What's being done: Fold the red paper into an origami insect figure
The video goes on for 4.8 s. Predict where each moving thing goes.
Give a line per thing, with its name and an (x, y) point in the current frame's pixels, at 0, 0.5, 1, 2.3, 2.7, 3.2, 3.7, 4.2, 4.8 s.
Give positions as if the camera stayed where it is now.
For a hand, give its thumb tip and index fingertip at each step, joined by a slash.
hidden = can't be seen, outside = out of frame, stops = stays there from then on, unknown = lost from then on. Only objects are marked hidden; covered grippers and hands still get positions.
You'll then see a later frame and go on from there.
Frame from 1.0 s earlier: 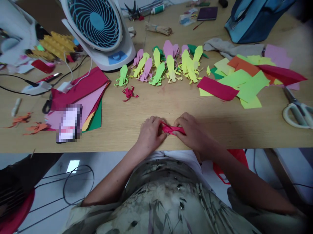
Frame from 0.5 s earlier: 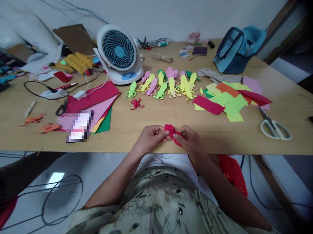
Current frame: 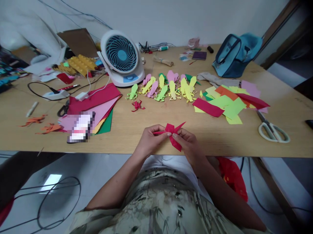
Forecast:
red paper origami figure: (172, 134) (171, 133) (173, 132) (172, 134) (172, 133) (171, 131) (170, 129) (172, 126) (175, 132)
left hand: (174, 133)/(168, 135) (172, 131)/(167, 135) (175, 130)/(167, 132) (174, 132)/(169, 133) (174, 131)/(167, 133) (174, 128)/(169, 130) (172, 127)/(166, 129) (177, 131)/(171, 132) (174, 130)/(171, 133)
right hand: (173, 133)/(175, 139) (172, 133)/(173, 136) (174, 130)/(174, 135) (173, 129)/(174, 135) (173, 129)/(173, 132) (172, 128)/(172, 131) (177, 134)/(175, 134) (173, 133)/(173, 131) (176, 132)/(176, 135)

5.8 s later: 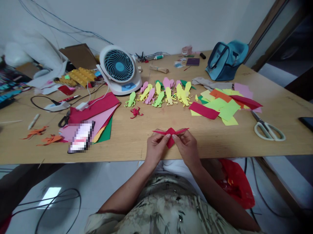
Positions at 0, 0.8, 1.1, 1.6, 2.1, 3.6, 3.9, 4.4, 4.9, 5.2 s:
red paper origami figure: (171, 136) (167, 137) (166, 136) (166, 142) (168, 138) (174, 141) (174, 143) (169, 146) (169, 149) (169, 149)
left hand: (171, 135)/(171, 141) (173, 136)/(171, 138) (173, 137)/(172, 138) (168, 142)/(175, 136) (170, 140)/(175, 133) (177, 160)/(177, 145) (179, 165)/(178, 144) (174, 176)/(175, 149) (175, 178)/(173, 153) (174, 177)/(171, 155)
right hand: (173, 135)/(174, 136) (174, 133)/(174, 137) (173, 134)/(174, 136) (179, 139)/(178, 141) (178, 137)/(177, 137) (187, 146)/(182, 144) (186, 144)/(179, 139) (182, 151)/(176, 144) (181, 155)/(176, 149) (181, 155)/(177, 150)

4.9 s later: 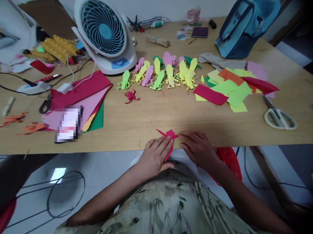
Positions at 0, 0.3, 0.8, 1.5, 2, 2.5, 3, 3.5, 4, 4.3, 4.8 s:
left hand: (176, 168)/(174, 142) (175, 167)/(172, 144) (181, 168)/(174, 141) (164, 155)/(169, 146) (162, 155)/(170, 146) (161, 155)/(170, 146) (161, 155)/(170, 146) (161, 155)/(169, 147) (161, 156)/(169, 146) (161, 156)/(170, 147) (164, 155)/(171, 145)
right hand: (182, 145)/(177, 137) (183, 145)/(178, 139) (179, 149)/(176, 140) (177, 149)/(173, 148) (180, 151)/(177, 152) (175, 149)/(173, 149) (173, 146)/(172, 148) (173, 143)/(173, 146) (174, 140)/(174, 142) (174, 141)/(172, 139) (178, 143)/(172, 144)

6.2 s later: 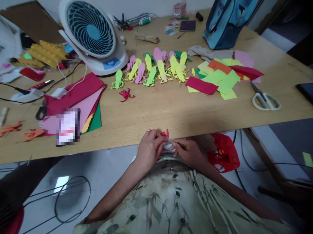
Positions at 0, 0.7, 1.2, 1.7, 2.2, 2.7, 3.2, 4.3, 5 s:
red paper origami figure: (163, 136) (162, 143) (162, 142) (161, 140) (160, 140) (160, 139) (160, 138) (160, 137) (156, 136)
left hand: (163, 142)/(169, 139) (167, 143)/(153, 125) (170, 141)/(166, 139) (170, 138)/(167, 136) (170, 138)/(166, 142) (168, 137)/(162, 142) (168, 137)/(165, 141) (168, 134)/(167, 136) (165, 133)/(164, 135)
right hand: (172, 144)/(169, 147) (168, 142)/(168, 152) (169, 137)/(170, 139) (169, 133)/(171, 138) (173, 135)/(168, 137) (171, 133)/(170, 135) (174, 133)/(173, 135) (173, 133)/(173, 137) (171, 132)/(169, 130)

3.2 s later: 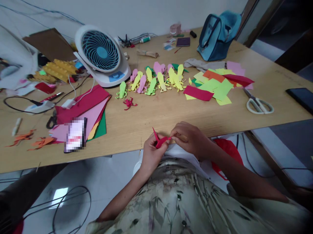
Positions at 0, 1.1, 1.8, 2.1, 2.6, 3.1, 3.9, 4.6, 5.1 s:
left hand: (169, 141)/(166, 145) (169, 139)/(168, 140) (166, 137)/(165, 139) (167, 137)/(166, 139) (165, 136)/(164, 138) (166, 137)/(165, 139) (167, 139)/(167, 141) (164, 137)/(165, 139) (162, 134)/(163, 135)
right hand: (174, 137)/(173, 139) (174, 137)/(173, 141) (171, 136)/(170, 135) (169, 138)/(171, 142) (171, 136)/(170, 140) (171, 139)/(169, 142) (169, 136)/(172, 132) (165, 136)/(172, 132) (167, 129)/(163, 122)

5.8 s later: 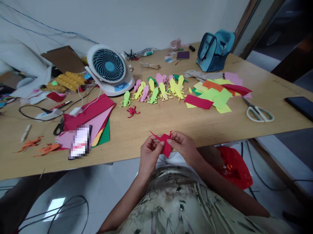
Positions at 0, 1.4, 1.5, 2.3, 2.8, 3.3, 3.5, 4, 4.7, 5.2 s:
red paper origami figure: (165, 143) (167, 141) (168, 141) (174, 138) stops
left hand: (165, 141)/(161, 140) (167, 141)/(162, 140) (168, 142)/(162, 140) (166, 137)/(167, 132) (164, 134)/(167, 133) (166, 135)/(164, 135) (166, 135)/(165, 136) (164, 133)/(169, 135) (170, 134)/(169, 137) (169, 133)/(169, 137)
right hand: (165, 140)/(170, 141) (165, 141)/(166, 141) (165, 140)/(168, 141) (174, 136)/(176, 126) (174, 137)/(169, 138) (173, 138)/(169, 139) (174, 139)/(170, 140) (174, 140)/(169, 139) (174, 141)/(169, 140) (174, 142)/(169, 139)

